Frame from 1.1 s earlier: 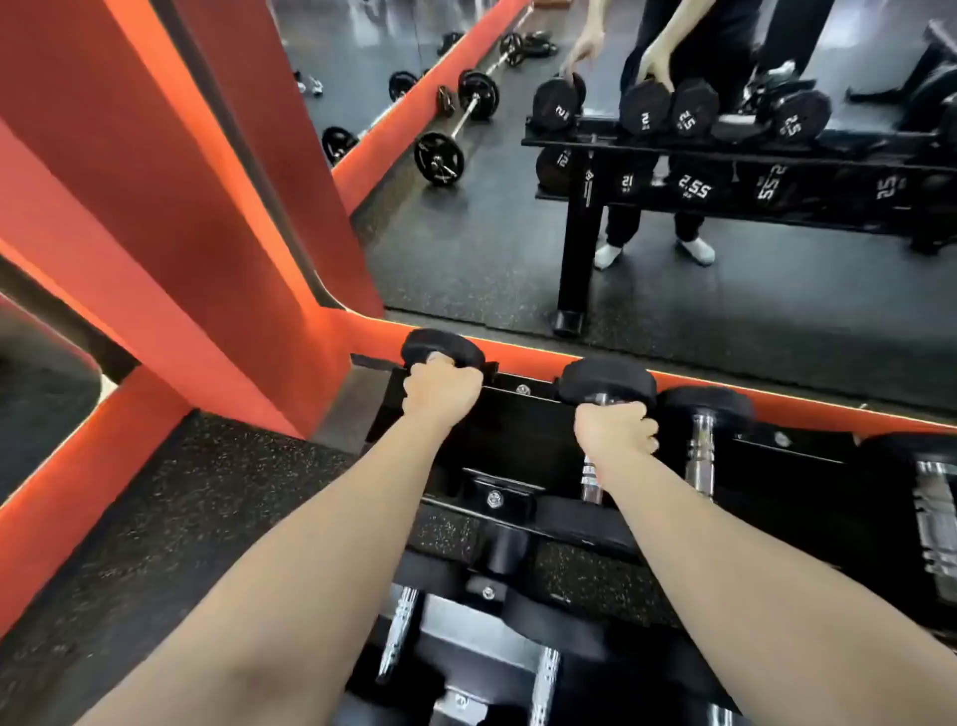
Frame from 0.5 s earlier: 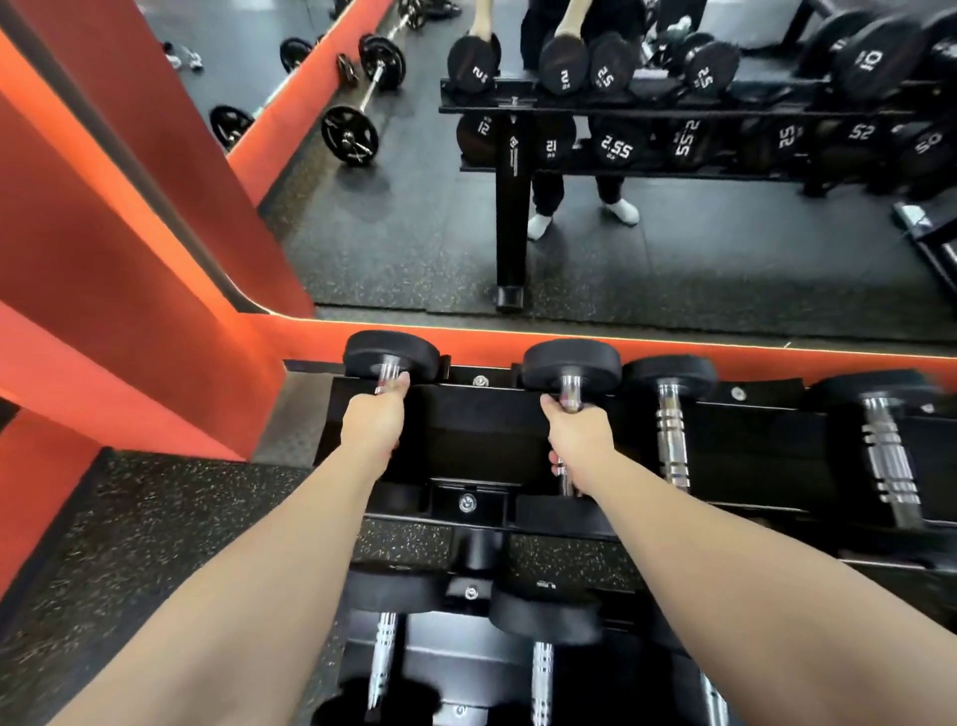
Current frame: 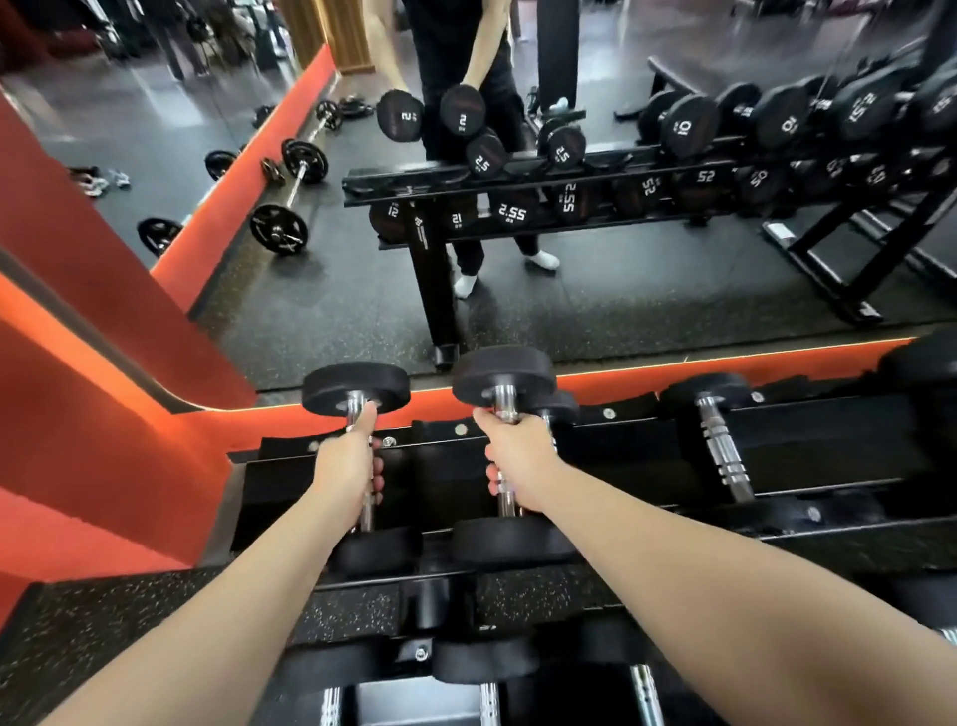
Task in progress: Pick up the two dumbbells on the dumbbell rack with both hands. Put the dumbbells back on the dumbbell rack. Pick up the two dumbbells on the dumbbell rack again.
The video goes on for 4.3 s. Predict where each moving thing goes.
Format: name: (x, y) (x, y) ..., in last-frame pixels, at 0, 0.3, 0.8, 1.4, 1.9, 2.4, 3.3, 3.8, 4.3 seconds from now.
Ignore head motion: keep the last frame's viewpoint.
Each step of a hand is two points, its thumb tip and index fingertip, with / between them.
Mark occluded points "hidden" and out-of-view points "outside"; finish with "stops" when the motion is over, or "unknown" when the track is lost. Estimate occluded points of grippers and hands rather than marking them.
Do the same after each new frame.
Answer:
larger black dumbbell with chrome handle: (362, 464) (554, 457) (658, 453) (636, 459) stops
larger black dumbbell with chrome handle: (507, 454) (708, 444) (853, 427) (808, 439) (798, 423) stops
small black 2.5 dumbbell: (552, 437) (552, 437) (552, 437) (552, 437) (552, 437) (543, 469) (380, 484) (311, 499) (291, 496)
small black 2.5 dumbbell: (724, 449) (724, 449) (724, 449) (724, 449) (724, 449) (718, 451) (535, 459) (468, 475) (468, 477)
left hand: (373, 402)/(383, 443) (563, 384)/(570, 428) (657, 397)/(664, 438) (644, 412)/(645, 449) (640, 423)/(623, 441) (561, 432)/(535, 461) (389, 432)/(394, 463) (322, 451)/(326, 482) (305, 466)/(302, 493)
right hand: (474, 412)/(482, 433) (661, 412)/(677, 428) (814, 408)/(833, 416) (784, 411)/(791, 425) (763, 417)/(761, 424) (701, 423)/(706, 441) (512, 427)/(516, 445) (447, 450)/(453, 466) (447, 449)/(466, 470)

